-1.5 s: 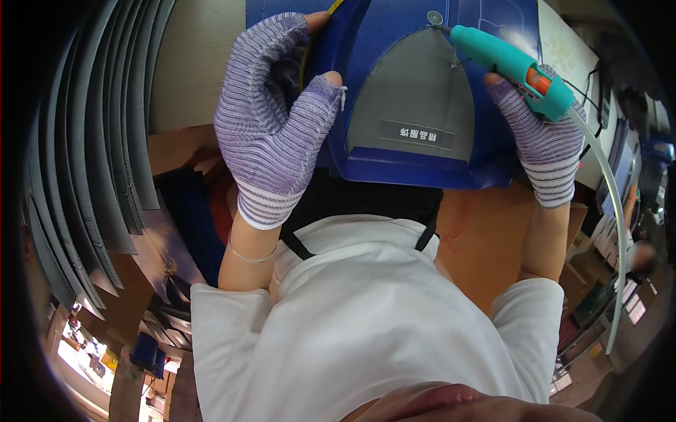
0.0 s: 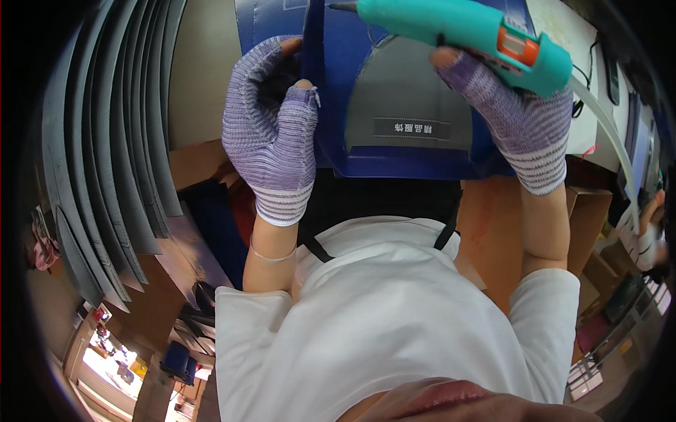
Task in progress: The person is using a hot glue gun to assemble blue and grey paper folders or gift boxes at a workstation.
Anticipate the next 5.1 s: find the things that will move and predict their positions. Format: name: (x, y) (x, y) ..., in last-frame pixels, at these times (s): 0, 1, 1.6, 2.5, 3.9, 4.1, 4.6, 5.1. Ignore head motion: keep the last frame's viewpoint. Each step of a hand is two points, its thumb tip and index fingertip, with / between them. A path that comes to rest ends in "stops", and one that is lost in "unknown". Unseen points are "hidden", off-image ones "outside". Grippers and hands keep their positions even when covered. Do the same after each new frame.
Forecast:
teal hot glue gun: (470, 34) (537, 73) (496, 57) (499, 41) (540, 114) (535, 99) (542, 119) (547, 130)
blue shirt-print sheet with collar: (407, 69) (410, 65) (406, 64) (410, 70) (412, 84) (417, 88) (417, 94) (411, 97)
left hand: (312, 80)/(289, 41) (353, 77)/(349, 53) (357, 80)/(353, 56) (360, 73)/(360, 53) (362, 74)/(358, 49) (362, 73)/(364, 53) stops
right hand: (441, 74)/(456, 36) (503, 87)/(520, 68) (481, 80)/(497, 56) (480, 60)/(499, 42) (530, 123)/(520, 101) (522, 121)/(516, 94) (535, 138)/(530, 111) (617, 149)/(617, 133)

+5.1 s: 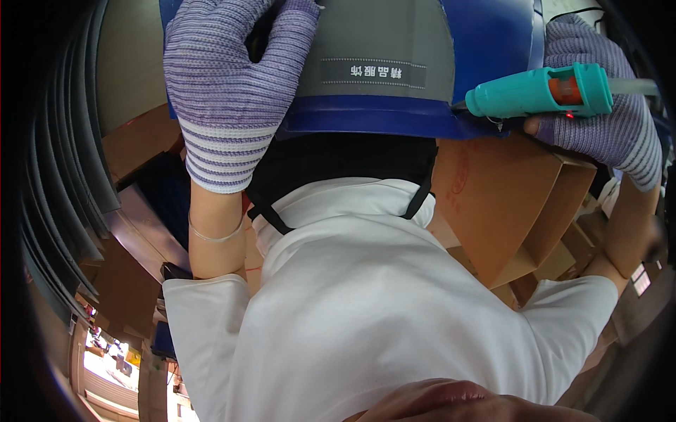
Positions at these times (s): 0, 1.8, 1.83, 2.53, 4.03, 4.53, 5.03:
teal hot glue gun: (539, 93) (605, 38) (603, 34) (599, 40) stops
blue shirt-print sheet with collar: (380, 32) outside outside (369, 7) (389, 14) (393, 17) (393, 21)
left hand: (312, 4)/outside outside outside outside (357, 8)/outside stops
right hand: (616, 129)/(617, 113) (603, 49)/(593, 42) (596, 36)/(585, 31) (509, 95)/(521, 67) (449, 14)/outside (441, 8)/outside outside

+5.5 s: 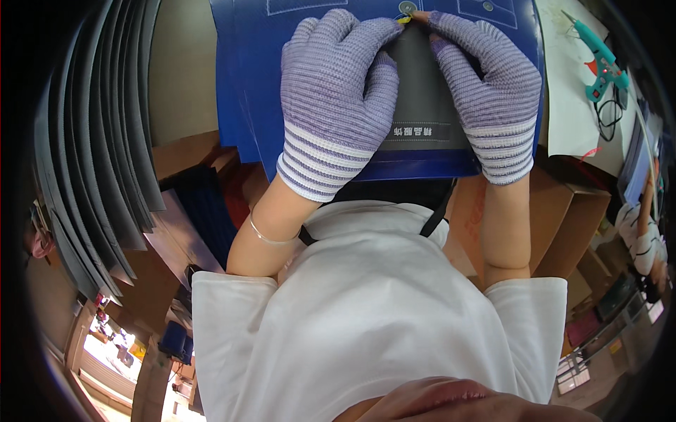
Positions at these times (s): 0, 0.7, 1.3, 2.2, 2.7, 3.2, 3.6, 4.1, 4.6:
blue shirt-print sheet with collar: (414, 55) (421, 65) (412, 12) hidden (67, 185) (87, 296) stops
left hand: (381, 56)/(387, 35) (395, 55)/(400, 37) (360, 89)/(367, 62) unknown
right hand: (437, 43)/(426, 17) (459, 46)/(457, 32) (462, 71)/(459, 45) unknown

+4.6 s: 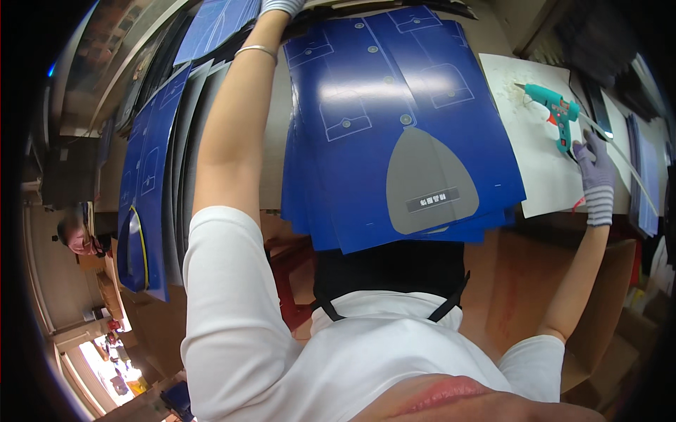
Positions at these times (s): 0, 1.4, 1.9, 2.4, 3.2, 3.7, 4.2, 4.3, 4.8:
teal hot glue gun: (556, 107) (484, 220) (490, 223) (493, 227) (504, 222) (496, 226) (507, 227) (491, 231) (550, 200)
blue collar strip with yellow trim: hidden (417, 175) (419, 174) (425, 174) (426, 174) (428, 174) (430, 174) (431, 174) (427, 166)
left hand: outside (368, 207)/(367, 196) (363, 203)/(367, 194) (362, 206)/(363, 194) stops
right hand: (575, 143)/(583, 132) (464, 234)/(482, 215) (470, 233)/(486, 216) (475, 234)/(493, 218) (484, 227)/(505, 222) (469, 237)/(494, 230) (483, 234)/(504, 227) (473, 238)/(491, 226) (533, 205)/(547, 197)

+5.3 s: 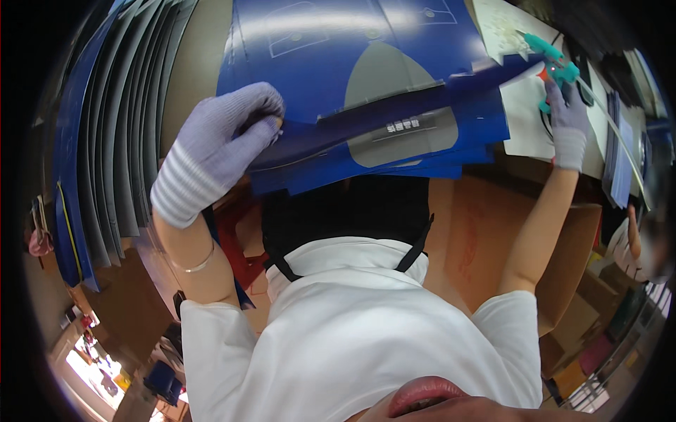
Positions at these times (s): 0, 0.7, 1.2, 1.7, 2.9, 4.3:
blue shirt-print sheet: (370, 63) (352, 100) (350, 103) (352, 92) (350, 102) (348, 105)
blue collar strip with yellow trim: (386, 112) (331, 71) (328, 77) (360, 163) (361, 161) (354, 159)
left hand: (272, 121)/(275, 113) (286, 109)/(263, 73) (264, 108)/(260, 85) (296, 182)/(309, 168) (302, 180)/(315, 157) (281, 175)/(296, 151)
right hand: (547, 81)/(555, 88) (482, 128)/(486, 111) (429, 75)/(409, 61) (441, 148)/(426, 148) (430, 160)/(414, 146) (443, 145)/(414, 135)

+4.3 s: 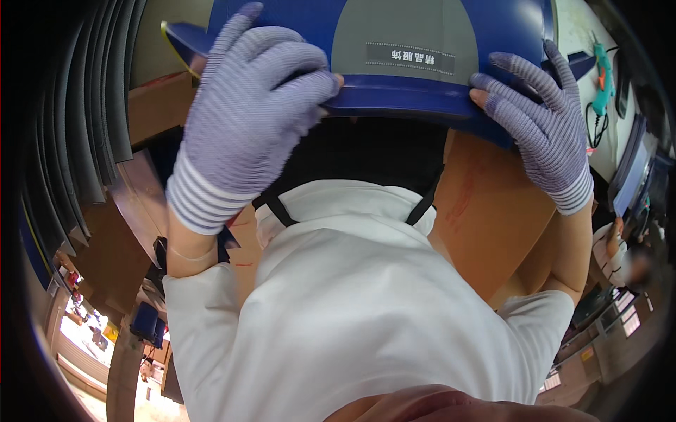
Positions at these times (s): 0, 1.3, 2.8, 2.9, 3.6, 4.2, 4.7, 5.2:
teal hot glue gun: (603, 78) (603, 78) hidden hidden (414, 92) (436, 49) (460, 40) (463, 20)
blue shirt-print sheet: (407, 30) (411, 10) (411, 13) (411, 13) (390, 29) (394, 8) (390, 38) (392, 34)
blue collar strip with yellow trim: (404, 97) (401, 92) (389, 124) (389, 122) (357, 124) (369, 125) stops
left hand: (297, 103)/(325, 73) outside outside outside outside outside outside outside
right hand: (505, 109)/(480, 88) (466, 4)/outside (643, 102)/(636, 84) unknown

